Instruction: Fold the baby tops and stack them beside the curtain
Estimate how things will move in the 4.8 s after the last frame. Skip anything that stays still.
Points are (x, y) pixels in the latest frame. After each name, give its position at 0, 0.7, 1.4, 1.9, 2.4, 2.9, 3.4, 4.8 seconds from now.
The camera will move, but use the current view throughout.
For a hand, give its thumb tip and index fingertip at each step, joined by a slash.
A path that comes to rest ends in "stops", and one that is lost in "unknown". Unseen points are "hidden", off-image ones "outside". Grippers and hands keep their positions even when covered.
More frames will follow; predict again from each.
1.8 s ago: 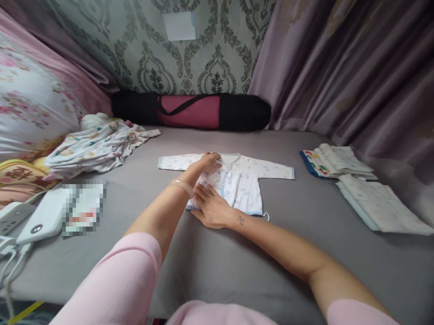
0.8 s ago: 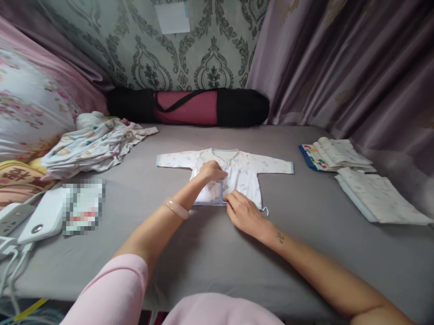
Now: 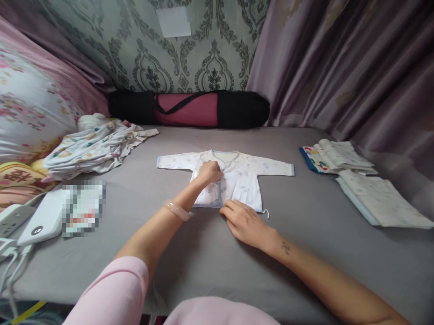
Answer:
left hand: (219, 174)/(218, 173) (228, 179)/(231, 171) (229, 179)/(235, 173) (237, 185)/(236, 173) (239, 174)/(237, 173) (240, 175)/(236, 165) (240, 175)/(236, 165) (252, 168)/(251, 160)
right hand: (231, 217)/(222, 220) (233, 186)/(235, 171) (237, 226)/(224, 222) (244, 196)/(241, 182) (256, 201)/(248, 205) (239, 164)/(237, 157) (238, 160)/(238, 152) (288, 157)/(285, 159)

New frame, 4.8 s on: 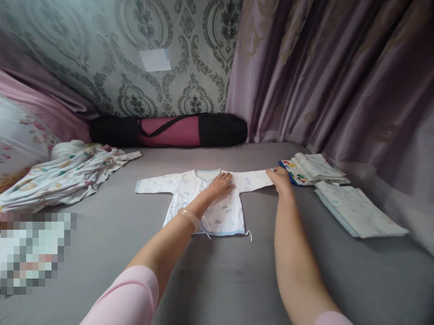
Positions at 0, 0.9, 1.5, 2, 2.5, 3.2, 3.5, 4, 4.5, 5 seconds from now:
left hand: (234, 185)/(233, 177) (232, 186)/(235, 175) (202, 172)/(205, 175) (202, 177)/(203, 169) (200, 173)/(200, 166) (208, 187)/(207, 178) (209, 186)/(207, 177) (208, 186)/(207, 177) (201, 188)/(207, 174) (150, 180)/(147, 177)
right hand: (267, 172)/(265, 174) (234, 163)/(234, 162) (222, 163)/(219, 167) (234, 165)/(230, 165) unknown

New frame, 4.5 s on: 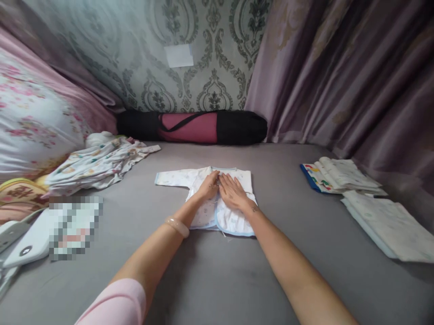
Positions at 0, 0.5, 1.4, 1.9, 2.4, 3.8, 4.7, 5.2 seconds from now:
left hand: (216, 185)/(222, 173) (168, 173)/(166, 170) (163, 179)/(158, 181) unknown
right hand: (220, 186)/(219, 176) (219, 187)/(216, 179) (194, 177)/(199, 170) (194, 177)/(198, 171) (195, 175)/(196, 170) (237, 179)/(232, 175) (240, 183)/(237, 182) (213, 184)/(211, 172)

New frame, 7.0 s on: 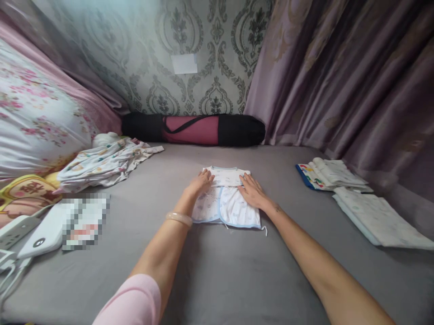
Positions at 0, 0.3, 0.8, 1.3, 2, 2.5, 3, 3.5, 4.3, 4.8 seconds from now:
white baby top with blue trim: (227, 197) (227, 197) (227, 197) (227, 197) (226, 198) (226, 197) (226, 197) (225, 196) (225, 185) (226, 182)
left hand: (213, 178)/(213, 176) (227, 201)/(226, 188) (217, 214)/(220, 199) (197, 228)/(206, 222) (201, 204)/(204, 198) (206, 208)/(213, 205) (182, 224)/(198, 218) (187, 215)/(198, 211) (190, 194)/(193, 194) (196, 177)/(198, 176)
right hand: (239, 188)/(240, 177) (235, 209)/(234, 194) (252, 228)/(244, 211) (267, 235)/(268, 241) (259, 230)/(254, 227) (260, 230)/(255, 229) (265, 229)/(255, 228) (265, 224)/(252, 219) (262, 201)/(258, 197) (256, 179)/(252, 176)

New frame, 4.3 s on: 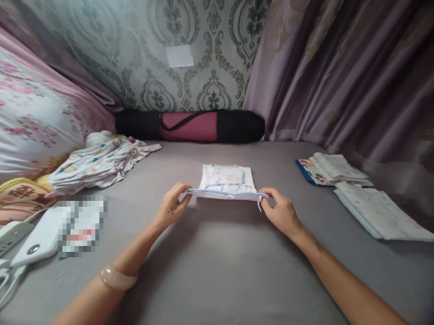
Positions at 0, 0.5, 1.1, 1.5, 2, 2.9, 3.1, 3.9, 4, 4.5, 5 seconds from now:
left hand: (191, 193)/(194, 193) (196, 175)/(199, 174) (201, 171)/(203, 170) (202, 168)/(202, 171) (199, 167)/(198, 178) (201, 180)/(199, 183) (197, 181)/(197, 182) (227, 183)/(227, 176) (227, 184)/(227, 176) (227, 184)/(228, 177) (221, 178)/(222, 172)
right hand: (265, 198)/(260, 194) (258, 176)/(254, 173) (252, 172)/(250, 170) (253, 171)/(252, 170) (254, 171)/(253, 171) (253, 170)/(253, 170) (253, 170)/(254, 170) (237, 162)/(233, 163) (235, 164)/(231, 165) (245, 167)/(239, 170) (222, 181)/(220, 172)

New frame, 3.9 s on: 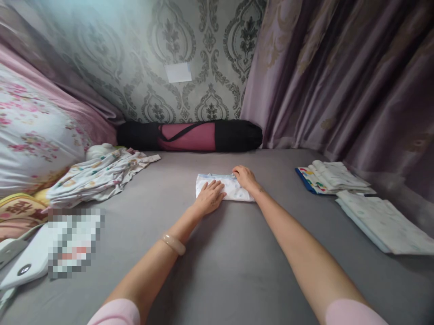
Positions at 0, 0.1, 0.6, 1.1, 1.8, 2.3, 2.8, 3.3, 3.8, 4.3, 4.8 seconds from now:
left hand: (225, 194)/(225, 187) (225, 195)/(225, 187) (225, 195)/(226, 187) (219, 189)/(220, 182) (213, 188)/(209, 179) (203, 188)/(202, 180) (202, 188)/(202, 181) (202, 188)/(201, 180) (202, 187)/(201, 180) (200, 185)/(200, 179) (195, 183)/(195, 176)
right hand: (235, 172)/(231, 173) (233, 174)/(229, 174) (243, 177)/(237, 179) (220, 192)/(218, 182) (239, 186)/(242, 177) (237, 185)/(240, 174) (237, 188)/(240, 179) (218, 189)/(219, 179) (208, 187)/(209, 177) (205, 187)/(208, 178) (195, 191)/(196, 180)

